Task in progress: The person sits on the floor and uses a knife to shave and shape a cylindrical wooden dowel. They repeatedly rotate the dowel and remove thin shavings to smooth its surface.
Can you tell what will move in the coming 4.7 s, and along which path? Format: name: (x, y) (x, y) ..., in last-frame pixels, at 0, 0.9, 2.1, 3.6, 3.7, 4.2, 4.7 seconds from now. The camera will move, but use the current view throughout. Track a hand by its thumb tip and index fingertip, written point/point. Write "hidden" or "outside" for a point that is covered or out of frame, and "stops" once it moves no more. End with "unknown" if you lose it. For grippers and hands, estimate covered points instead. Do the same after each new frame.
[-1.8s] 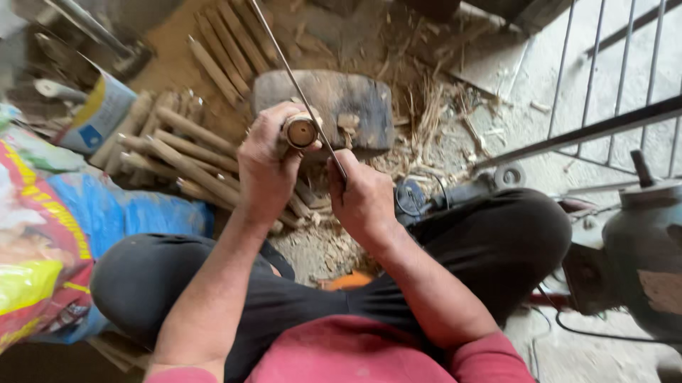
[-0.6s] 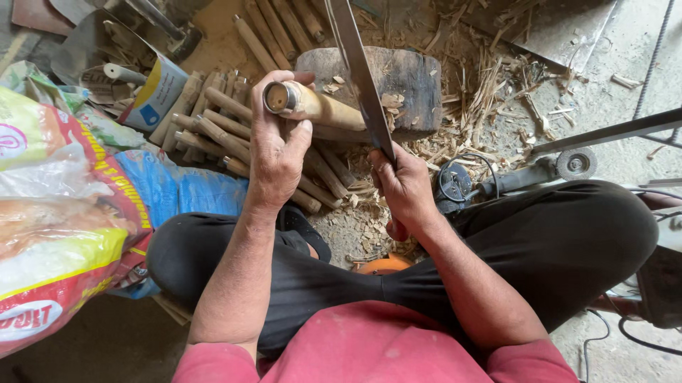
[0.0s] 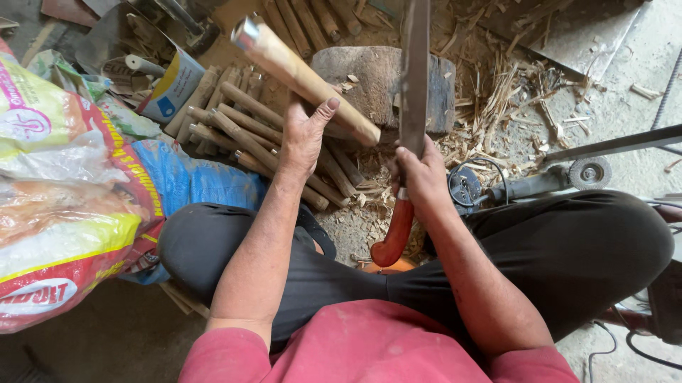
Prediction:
wooden dowel with metal ferrule: (311, 85) (331, 102) (339, 102) (351, 106) (350, 106) stops
large knife with red handle: (412, 115) (409, 120) (368, 107) (348, 110) (351, 107) (351, 104) (341, 112)
left hand: (336, 99)/(329, 82) (333, 99)/(338, 82) (348, 121)/(335, 89) (353, 126)/(339, 103) (356, 119)/(338, 97) (351, 126)/(338, 98) (353, 126)/(335, 102)
right hand: (402, 148)/(401, 143) (396, 150)/(394, 144) (381, 160)/(378, 140) (368, 152)/(368, 145) (364, 146)/(363, 136) (371, 142)/(374, 136) (367, 151)/(370, 150)

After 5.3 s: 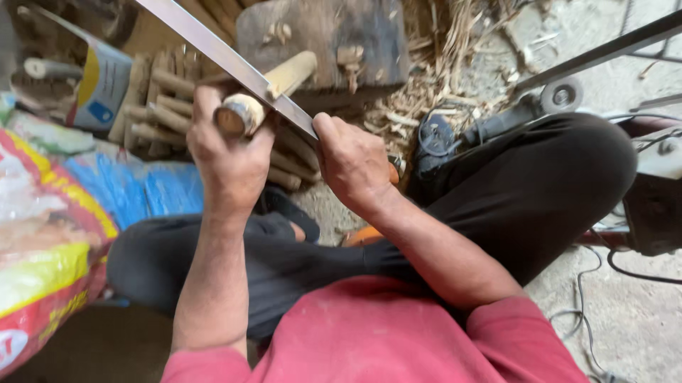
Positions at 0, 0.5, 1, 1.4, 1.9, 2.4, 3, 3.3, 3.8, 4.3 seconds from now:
wooden dowel with metal ferrule: (274, 86) (280, 119) (226, 57) (239, 67) (245, 95) (249, 105) (246, 97) (251, 94) (228, 83) (240, 97)
large knife with red handle: (279, 101) (285, 97) (311, 89) (321, 93) (268, 100) (271, 101) (318, 93) (271, 90) (290, 85) (275, 92)
left hand: (268, 118)/(236, 99) (256, 77)/(280, 84) (233, 73)/(206, 31) (236, 77)/(204, 43) (247, 112)/(214, 85) (251, 118)/(212, 84) (252, 114)/(210, 90) (250, 109)/(210, 79) (257, 109)/(205, 85) (247, 99)/(198, 79)
right hand: (317, 141)/(325, 140) (327, 138)/(334, 134) (338, 154)/(340, 156) (336, 151)/(335, 153) (300, 152)/(303, 152) (303, 150)/(306, 146) (328, 156)/(325, 148) (307, 145)/(312, 143) (302, 140)/(305, 135) (303, 137)/(310, 132)

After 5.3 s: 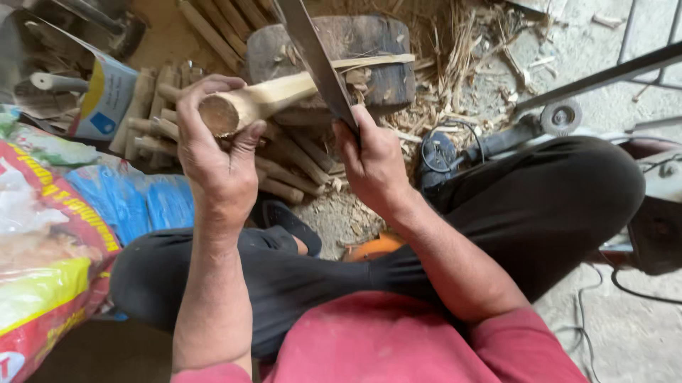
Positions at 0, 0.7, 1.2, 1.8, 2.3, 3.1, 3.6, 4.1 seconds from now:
wooden dowel with metal ferrule: (273, 97) (274, 92) (275, 89) (275, 90) (272, 87) (266, 89) (305, 123) (250, 58)
large knife with red handle: (328, 85) (300, 103) (298, 96) (277, 112) (278, 101) (329, 98) (312, 67) (363, 63)
left hand: (269, 100)/(220, 72) (277, 118)/(236, 91) (285, 117)/(234, 88) (275, 126)/(234, 105) (273, 104)/(216, 71) (270, 122)/(234, 82) (292, 88)/(306, 83) (275, 76)/(236, 26)
right hand: (340, 119)/(340, 116) (334, 158)/(334, 150) (316, 137)/(328, 137) (315, 153)/(322, 151) (317, 135)/(328, 138) (340, 120)/(348, 124) (344, 132)/(341, 136) (362, 133)/(358, 137)

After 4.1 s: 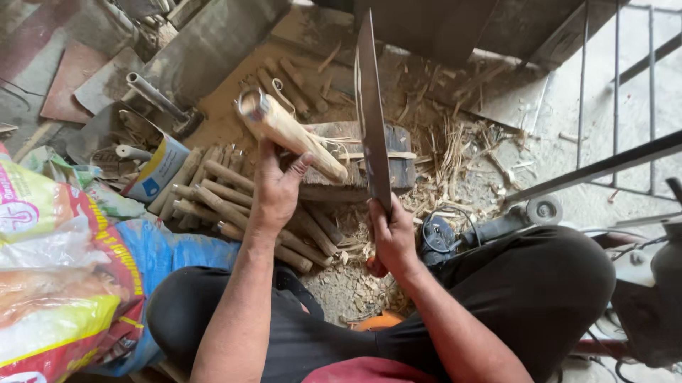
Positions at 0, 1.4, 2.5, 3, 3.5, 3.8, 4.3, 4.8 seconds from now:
wooden dowel with metal ferrule: (296, 138) (300, 160) (304, 157) (309, 170) (305, 182) (305, 158) (302, 179) (301, 167)
large knife with red handle: (375, 149) (331, 162) (317, 165) (310, 173) (308, 187) (333, 159) (332, 176) (312, 166)
left hand: (312, 152)/(290, 118) (295, 171)/(276, 143) (303, 176)/(284, 151) (308, 189)/(293, 170) (310, 185)/(294, 163) (308, 181)/(291, 165) (308, 180)/(286, 155) (301, 179)/(283, 151)
right hand: (372, 200)/(368, 203) (349, 211)/(351, 213) (336, 211)/(337, 207) (339, 218)/(340, 215) (333, 221)/(337, 220) (338, 220)/(335, 216) (345, 214)/(348, 210) (335, 209)/(338, 205)

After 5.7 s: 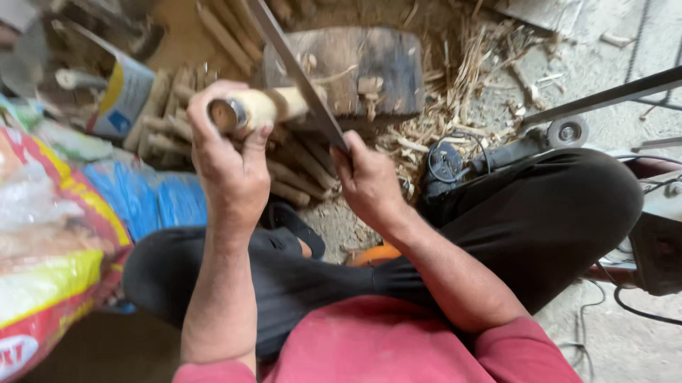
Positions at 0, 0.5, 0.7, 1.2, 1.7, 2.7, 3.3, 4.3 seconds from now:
wooden dowel with metal ferrule: (272, 106) (277, 102) (282, 111) (277, 114) (275, 103) (241, 102) (247, 105) (271, 148)
large knife with red handle: (315, 103) (278, 127) (288, 120) (307, 116) (334, 109) (397, 108) (372, 116) (365, 120)
left hand: (276, 118)/(236, 95) (267, 131)/(244, 108) (268, 116)/(231, 90) (273, 121)/(233, 102) (277, 116)/(236, 97) (263, 122)/(241, 88) (264, 116)/(249, 85) (225, 109)/(273, 91)
right hand: (337, 152)/(339, 150) (327, 172)/(330, 166) (326, 156)/(335, 154) (337, 152)/(343, 154) (342, 143)/(347, 145) (384, 136)/(383, 142) (364, 146)/(363, 152) (360, 148)/(358, 155)

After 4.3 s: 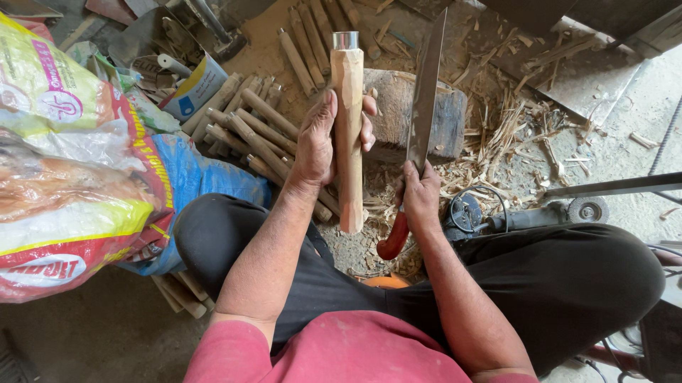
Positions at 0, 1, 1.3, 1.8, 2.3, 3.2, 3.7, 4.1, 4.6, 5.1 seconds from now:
wooden dowel with metal ferrule: (348, 133) (363, 117) (360, 108) (374, 114) (374, 116) (372, 123) (373, 139) (376, 111) (375, 103) (378, 116)
large knife with red handle: (419, 138) (417, 127) (416, 120) (387, 121) (391, 124) (402, 139) (371, 141) (387, 118) (383, 119) (377, 127)
left hand: (325, 90)/(363, 88) (356, 116)/(357, 83) (358, 123)/(349, 85) (379, 134)/(363, 102) (382, 137)/(367, 105) (374, 138)/(358, 109) (380, 146)/(363, 112) (367, 144)/(354, 118) (357, 129)/(340, 102) (372, 130)/(357, 105)
right hand: (408, 162)/(404, 169) (407, 169)/(403, 169) (408, 168)/(405, 169) (399, 168)/(403, 162) (402, 171)/(404, 163) (399, 162)/(404, 160) (385, 162)/(391, 164) (395, 164)/(397, 158) stops

